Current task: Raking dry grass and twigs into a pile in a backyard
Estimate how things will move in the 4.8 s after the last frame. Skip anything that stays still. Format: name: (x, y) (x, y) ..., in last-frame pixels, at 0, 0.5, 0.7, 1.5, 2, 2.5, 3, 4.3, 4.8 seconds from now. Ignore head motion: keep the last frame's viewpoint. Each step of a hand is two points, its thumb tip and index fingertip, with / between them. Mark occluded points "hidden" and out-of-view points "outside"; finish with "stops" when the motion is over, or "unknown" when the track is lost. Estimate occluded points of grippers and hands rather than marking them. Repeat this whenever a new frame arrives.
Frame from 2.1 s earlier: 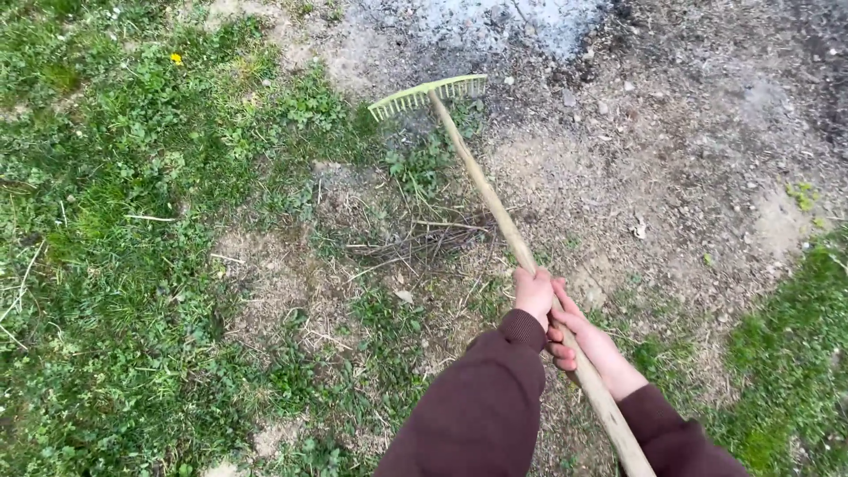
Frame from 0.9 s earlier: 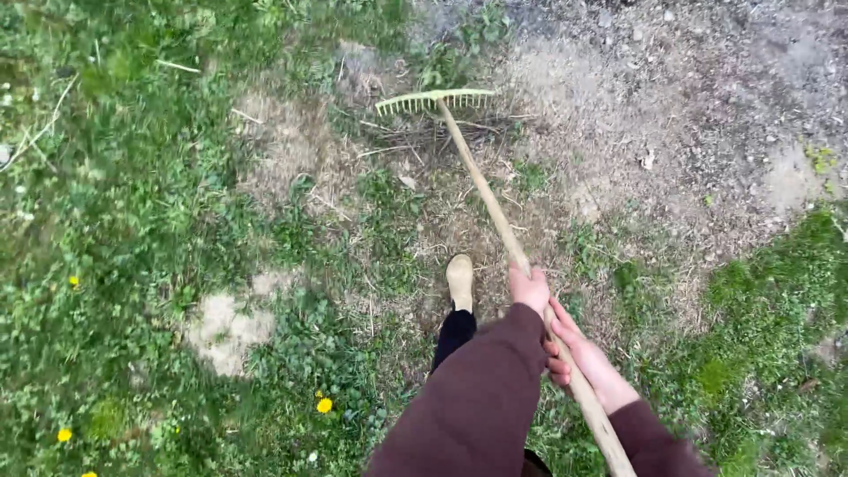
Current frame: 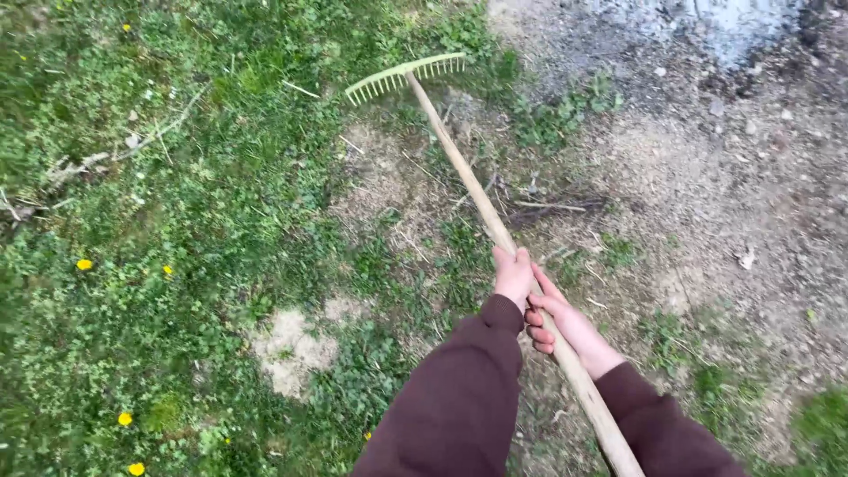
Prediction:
wooden-handled green rake: (486, 212) (453, 209) (458, 251) (426, 372) (292, 218) (259, 175) (273, 251) (144, 300) (34, 155)
short pale stick: (301, 90) (301, 90) (301, 90) (301, 90) (301, 90) (301, 90) (204, 121) (351, 195) (351, 195)
left hand: (520, 252)/(501, 247) (472, 239)/(469, 241) (477, 280)/(476, 286) (462, 410)/(469, 417) (330, 237)/(336, 245) (295, 203)/(286, 204) (318, 283)/(317, 280) (222, 342)/(224, 349) (59, 186)/(78, 193)
right hand: (530, 299)/(532, 266) (485, 288)/(491, 269) (490, 357)/(493, 325) outside (312, 315)/(326, 279) (266, 228)/(284, 209) (281, 347)/(300, 315) (180, 450)/(198, 404) (87, 215)/(91, 217)

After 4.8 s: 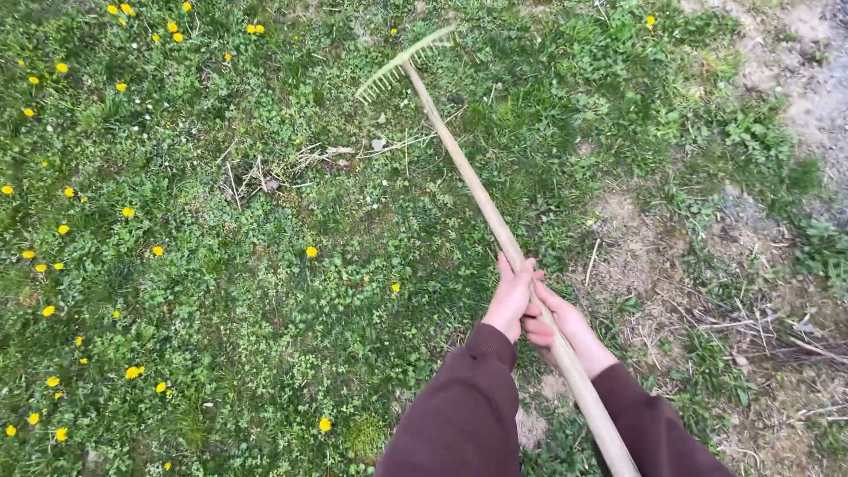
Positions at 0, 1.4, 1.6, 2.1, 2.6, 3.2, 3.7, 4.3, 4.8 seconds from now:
wooden-handled green rake: (489, 212) outside outside (315, 364) (320, 267) (334, 306) (349, 464) outside (183, 384)
bunch of pale dry twigs: (322, 156) (322, 156) (322, 156) (322, 156) (322, 156) (269, 184) (293, 262) (287, 369) (280, 308)
left hand: (529, 262)/(500, 256) outside outside (376, 433)/(373, 435) (367, 313)/(362, 307) (377, 354)/(381, 356) outside outside (213, 444)/(234, 416)
right hand: (537, 296)/(523, 293) outside outside outside (336, 352)/(339, 369) (349, 409)/(351, 450) outside outside outside

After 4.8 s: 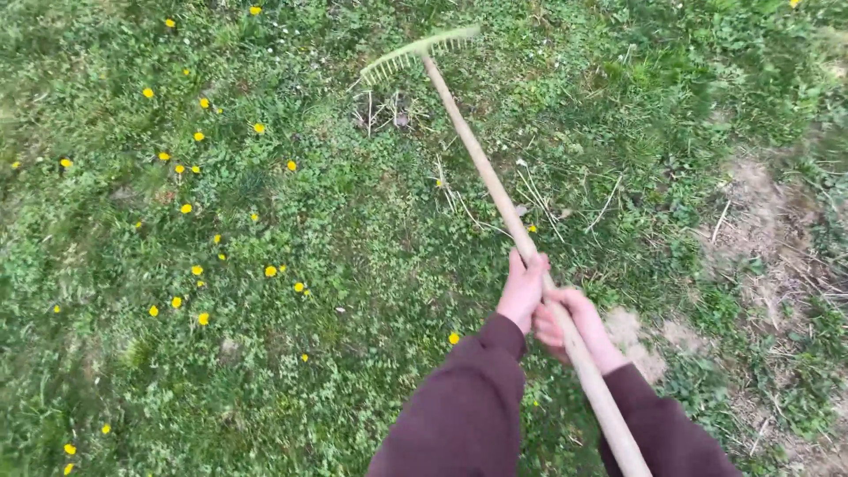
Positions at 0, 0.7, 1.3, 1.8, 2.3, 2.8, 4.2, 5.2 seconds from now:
wooden-handled green rake: (505, 205) (478, 215) (520, 408) (473, 341) (389, 195) (390, 230) (388, 473) (297, 435)
bunch of pale dry twigs: (484, 205) (484, 205) (493, 238) (452, 231) stops
left hand: (543, 253)/(526, 248) (503, 252)/(474, 242) (554, 466)/(551, 462) (520, 414)/(520, 420) (424, 224)/(406, 222) (421, 272)/(405, 256) outside (344, 462)/(331, 449)
right hand: (542, 293)/(546, 302) (523, 316)/(519, 295) outside outside (410, 254)/(418, 231) (422, 306)/(423, 281) outside outside

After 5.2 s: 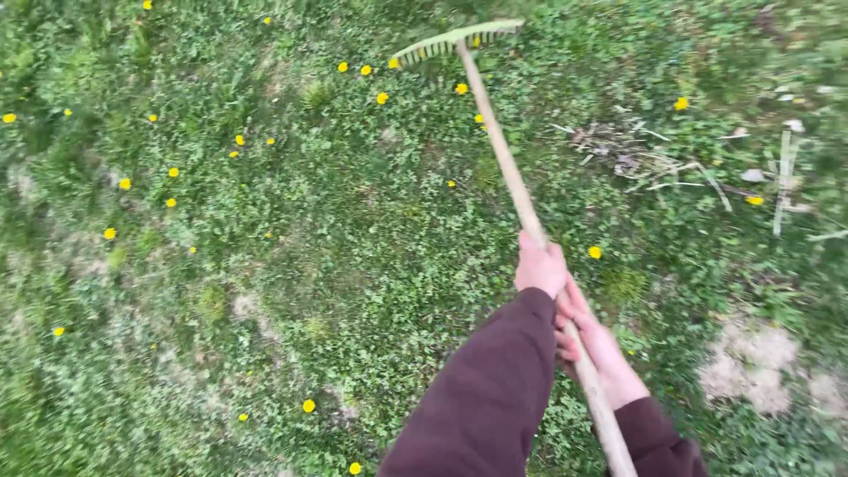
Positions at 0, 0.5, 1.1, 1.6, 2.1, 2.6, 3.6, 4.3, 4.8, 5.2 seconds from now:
wooden-handled green rake: (521, 199) (603, 407) (697, 471) (767, 290) (795, 331) outside outside outside outside outside
bunch of pale dry twigs: (643, 155) (643, 155) (643, 155) (643, 155) (643, 155) outside (702, 289) (702, 289) (702, 289) outside
left hand: (550, 247)/(526, 235) (623, 433)/(585, 408) outside (793, 341)/(743, 314) (796, 355)/(747, 337) outside outside outside outside outside
right hand: (559, 302)/(562, 274) outside outside (810, 381)/(792, 394) outside outside outside outside outside outside

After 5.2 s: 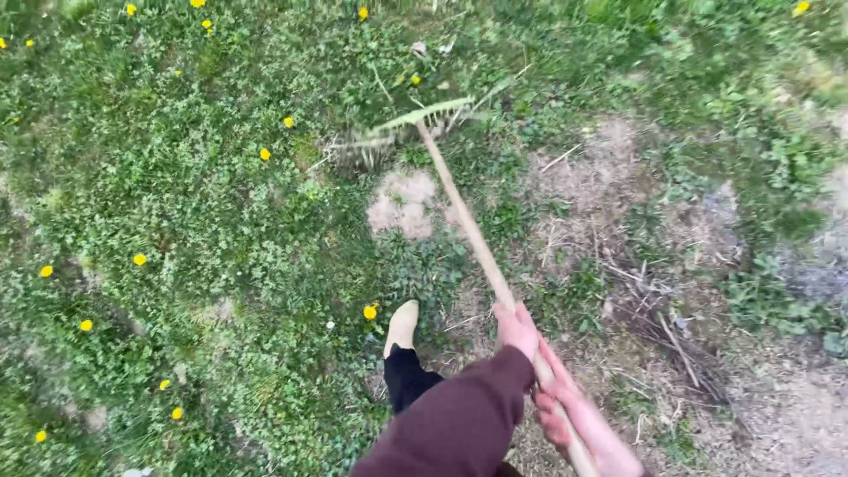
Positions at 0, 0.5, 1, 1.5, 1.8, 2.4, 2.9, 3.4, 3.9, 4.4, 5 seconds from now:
wooden-handled green rake: (484, 256) (506, 172) (518, 62) (536, 114) (584, 203) (655, 299) (532, 195) (493, 194) (536, 303) (567, 425) (431, 344)
bunch of pale dry twigs: (384, 146) (371, 162) (371, 162) (371, 162) (371, 162) (371, 162) (371, 162) (371, 162) (381, 178) (409, 254) (390, 260)
left hand: (518, 303)/(514, 312) (531, 216)/(530, 220) (538, 70)/(528, 82) (560, 139)/(538, 147) (602, 230)/(592, 239) (704, 374)/(701, 381) (559, 221)/(533, 217) (509, 211)/(484, 209) (559, 329)/(530, 322) outside (464, 391)/(462, 364)
right hand: (538, 382)/(542, 343) (556, 278)/(554, 236) (542, 100)/(541, 93) (580, 171)/(578, 165) (644, 287)/(634, 264) outside/(749, 433) (574, 264)/(570, 234) (531, 255)/(530, 237) (602, 410)/(590, 371) outside (481, 406)/(469, 356)

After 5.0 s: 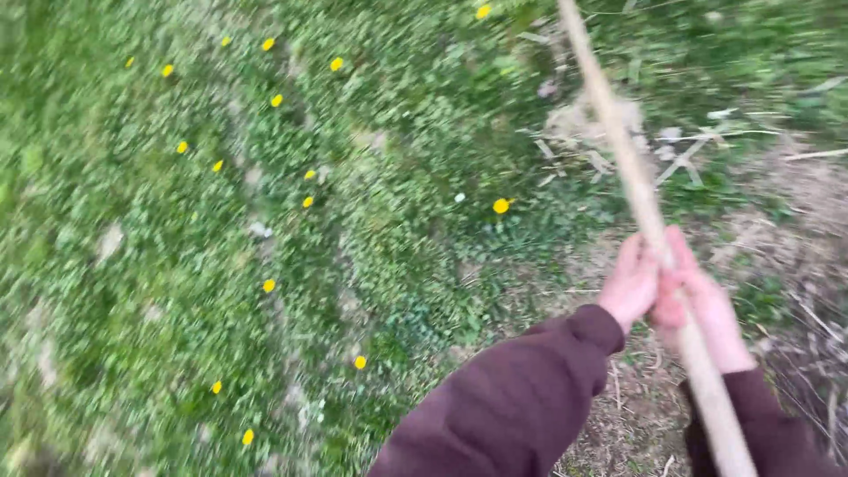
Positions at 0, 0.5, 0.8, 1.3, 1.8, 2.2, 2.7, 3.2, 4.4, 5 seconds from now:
wooden-handled green rake: (639, 192) (575, 138) (581, 168) (628, 311) (608, 342) (558, 259) (540, 214) (607, 322) (825, 356) outside
bunch of pale dry twigs: (572, 148) (572, 148) (572, 148) (579, 145) (568, 153) (568, 153) (568, 153) (590, 162) (758, 332) hidden
left hand: (652, 251)/(652, 235) (561, 260)/(580, 260) (597, 289)/(614, 285) (700, 411)/(676, 394) (722, 473)/(692, 447) (608, 311)/(601, 303) (557, 240)/(551, 247) (615, 322)/(604, 326) (821, 428)/(828, 447) outside
right hand: (663, 274)/(671, 227) (614, 204)/(608, 177) (640, 259)/(631, 228) (719, 463)/(706, 411) outside (630, 408)/(621, 345) (563, 274)/(567, 256) (650, 425)/(652, 383) outside outside

